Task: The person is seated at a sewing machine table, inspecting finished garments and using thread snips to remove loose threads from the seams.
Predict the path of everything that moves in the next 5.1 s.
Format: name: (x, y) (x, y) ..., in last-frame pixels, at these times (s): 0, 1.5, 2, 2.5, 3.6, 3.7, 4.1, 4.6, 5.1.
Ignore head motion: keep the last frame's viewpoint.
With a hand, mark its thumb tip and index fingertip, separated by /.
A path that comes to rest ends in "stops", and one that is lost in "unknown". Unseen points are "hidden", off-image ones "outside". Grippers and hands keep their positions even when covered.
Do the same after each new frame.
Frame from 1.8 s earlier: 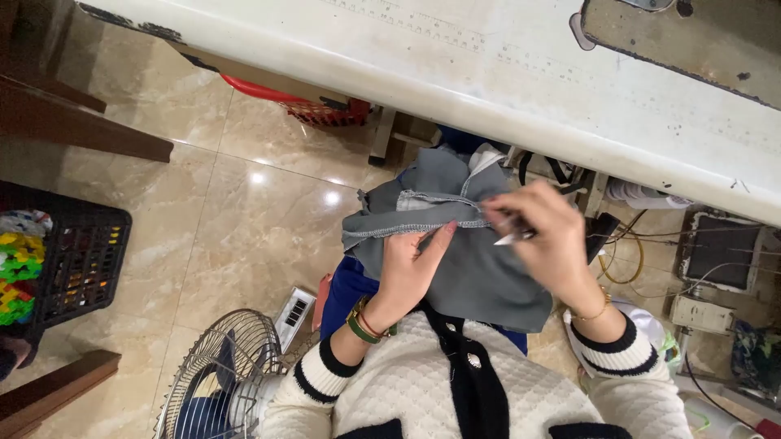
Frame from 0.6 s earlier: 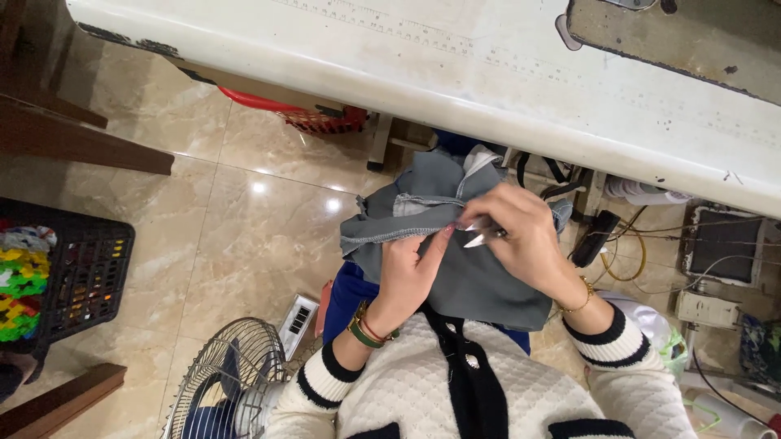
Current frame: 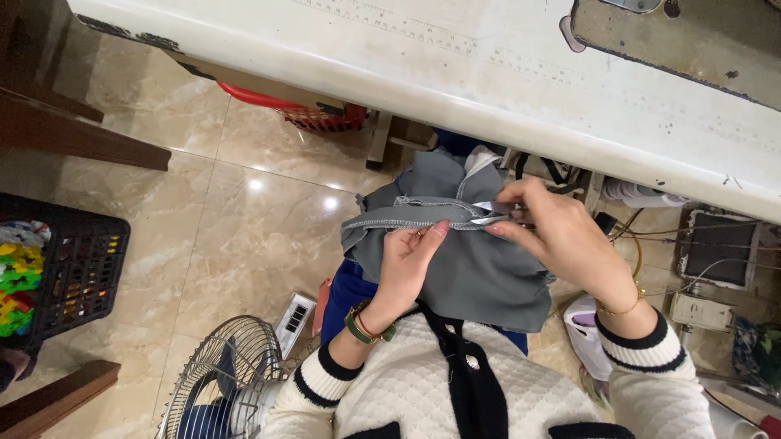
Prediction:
metal thread snips: (498, 213) (520, 197) (487, 234) (477, 232) (478, 248) (470, 250) (545, 217) (493, 224) (490, 221)
left hand: (440, 229)/(444, 242) (446, 208)/(454, 207) (446, 210)/(454, 211) (449, 212)/(455, 218) (452, 214)/(453, 226) (453, 215)/(452, 227) (447, 210)/(452, 224) (459, 224)/(459, 218) (448, 216)/(457, 218)
right hand: (495, 226)/(505, 198) (496, 202)/(524, 168) (484, 238)/(468, 209) (473, 241)/(457, 210) (466, 227)/(465, 221) (465, 232)/(462, 222) (518, 198)/(517, 196) (478, 203)/(486, 207) (477, 232)/(494, 209)

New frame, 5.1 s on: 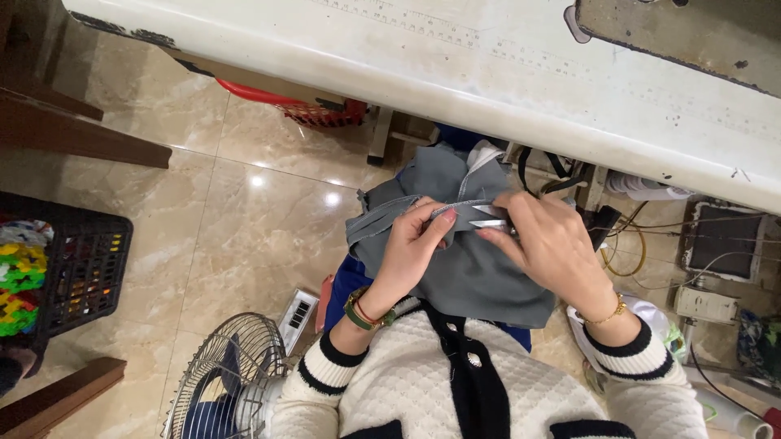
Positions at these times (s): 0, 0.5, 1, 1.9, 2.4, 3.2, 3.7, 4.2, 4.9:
gray garment: (459, 241) (459, 243) (464, 237) (473, 241) (463, 242) (471, 243) (475, 241) (472, 240) (467, 240)
metal thread snips: (494, 218) (508, 208) (517, 227) (508, 227) (484, 260) (517, 224) (516, 242) (556, 225) (532, 259)
left hand: (451, 214)/(460, 215) (452, 216)/(460, 217) (409, 219)/(413, 228) (476, 228)/(475, 225) (467, 225)/(473, 227) (482, 231)/(480, 221) (476, 227)/(474, 217) (473, 223)/(472, 216) (460, 207)/(472, 212)
right hand: (480, 230)/(498, 206) (494, 221)/(506, 191) (509, 205)/(517, 210) (489, 205)/(489, 203) (474, 232)/(473, 235) (490, 216)/(490, 202) (489, 220)/(492, 213) (541, 209)/(544, 201) (529, 223)/(529, 231)

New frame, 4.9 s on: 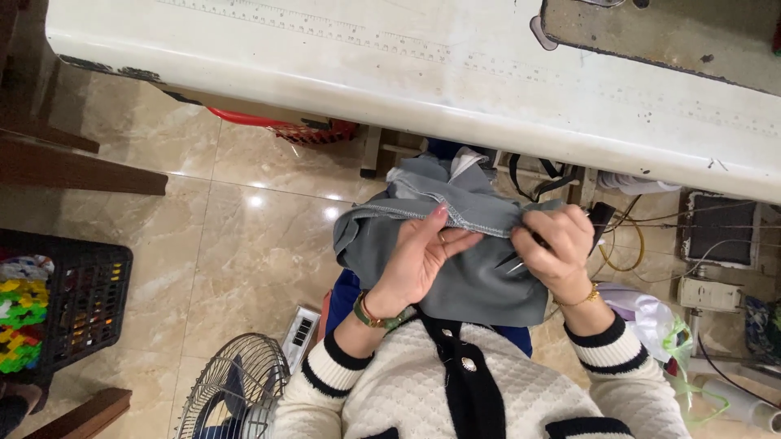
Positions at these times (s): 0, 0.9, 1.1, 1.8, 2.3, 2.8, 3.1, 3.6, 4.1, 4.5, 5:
metal thread snips: (519, 262) (524, 225) (531, 228) (502, 235) (541, 230) (524, 239) (516, 215) (488, 224) (514, 213) (477, 252) (512, 238)
left hand: (445, 215)/(457, 220) (444, 219)/(453, 207) (440, 219)/(449, 202) (456, 225)/(463, 217) (442, 224)/(452, 222) (484, 247)/(479, 225) (454, 223)/(465, 224) (448, 217)/(462, 219) (449, 218)/(460, 226) stops
right hand: (513, 226)/(513, 235) (477, 218)/(482, 214) (491, 215)/(493, 211) (479, 218)/(479, 222) (546, 221)/(538, 217) (501, 227)/(490, 215) (486, 204)/(484, 207) (472, 237)/(475, 207) (489, 224)/(507, 188) (468, 232)/(471, 230) (485, 226)/(483, 213)

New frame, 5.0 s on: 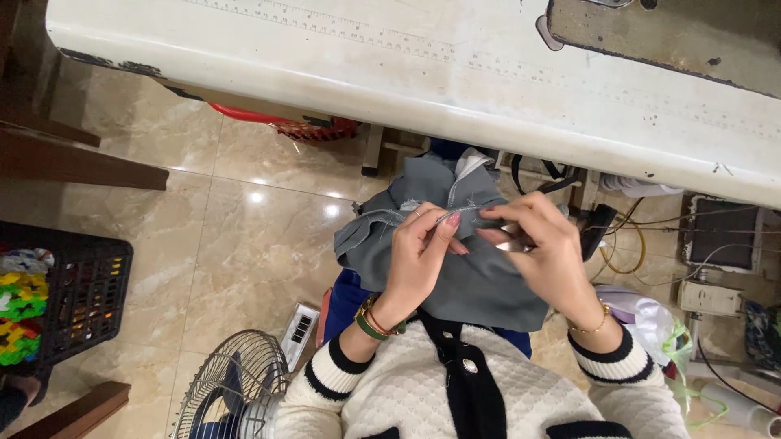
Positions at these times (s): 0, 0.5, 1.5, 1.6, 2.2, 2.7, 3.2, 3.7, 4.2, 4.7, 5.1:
metal thread snips: (512, 239) (518, 232) (488, 224) (484, 223) (529, 203) (520, 219) (497, 270) (555, 244) (492, 237) stops
left hand: (450, 218)/(462, 227) (455, 220)/(464, 227) (451, 218)/(462, 226) (453, 218)/(464, 224) (471, 233)/(474, 221) (435, 216)/(451, 205) (475, 225)/(479, 210) (474, 222)/(473, 206) stops
right hand: (486, 226)/(485, 213) (506, 208)/(512, 218) (484, 237)/(501, 225) (484, 236)/(499, 228) (491, 192)/(491, 190) (505, 208)/(492, 191) (492, 240)/(496, 240) (548, 246)/(512, 221) (493, 245)/(472, 207) (490, 238)/(471, 208) (491, 237)/(473, 206)

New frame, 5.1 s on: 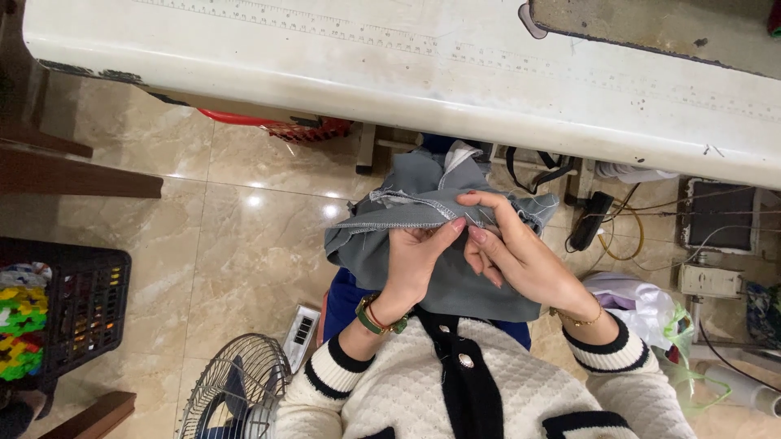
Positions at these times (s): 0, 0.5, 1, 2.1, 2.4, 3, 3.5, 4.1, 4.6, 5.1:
metal thread snips: (482, 232) (499, 245) (532, 222) (492, 222) (488, 221) (489, 216) (507, 210) (529, 193) (482, 224) (480, 223)
left hand: (465, 221)/(457, 200) (474, 226)/(464, 202) (466, 225)/(465, 211) (458, 229)/(456, 218) (455, 229)/(452, 221) (479, 240)/(466, 208) (437, 213)/(437, 210) (445, 200)/(454, 219) stops
right hand: (481, 231)/(462, 200) (484, 221)/(478, 217) (499, 206)/(499, 206) (483, 241)/(496, 217) (482, 234)/(494, 225) (479, 229)/(489, 199) (485, 227)/(501, 183) (519, 197)/(536, 170) (489, 233)/(477, 207) (488, 233)/(477, 208)

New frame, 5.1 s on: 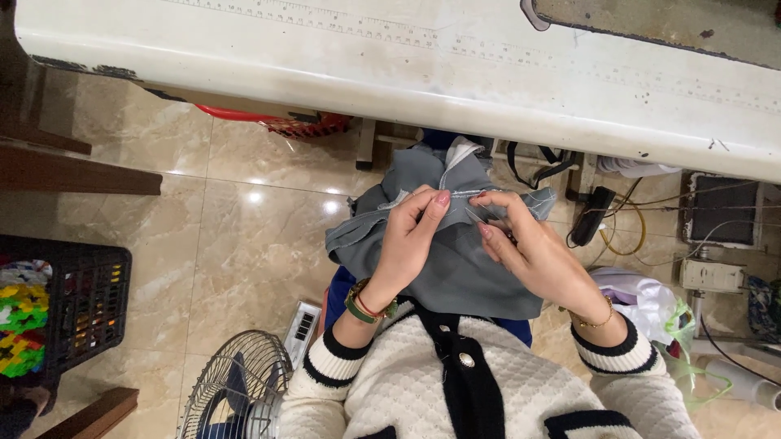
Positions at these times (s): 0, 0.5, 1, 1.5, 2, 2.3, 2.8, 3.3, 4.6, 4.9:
metal thread snips: (481, 219) (483, 215) (515, 202) (548, 189) (498, 215) (529, 219) (489, 206) (487, 201) (514, 236) (504, 251)
left hand: (443, 195)/(455, 217) (459, 201)/(461, 218) (457, 204)/(459, 218) (449, 200)/(457, 212) (466, 211)/(468, 207) (452, 200)/(456, 198) (444, 204)/(453, 202) (444, 210)/(453, 210) (466, 218)/(465, 196) (467, 219)/(468, 200)
right hand: (489, 230)/(478, 204) (493, 226)/(477, 201) (476, 213)/(474, 204) (533, 181)/(534, 174) (480, 206)/(484, 206) (511, 202)/(513, 208) (487, 220)/(503, 197) (482, 212)/(497, 203) (491, 224)/(491, 206) (481, 222)/(486, 220)

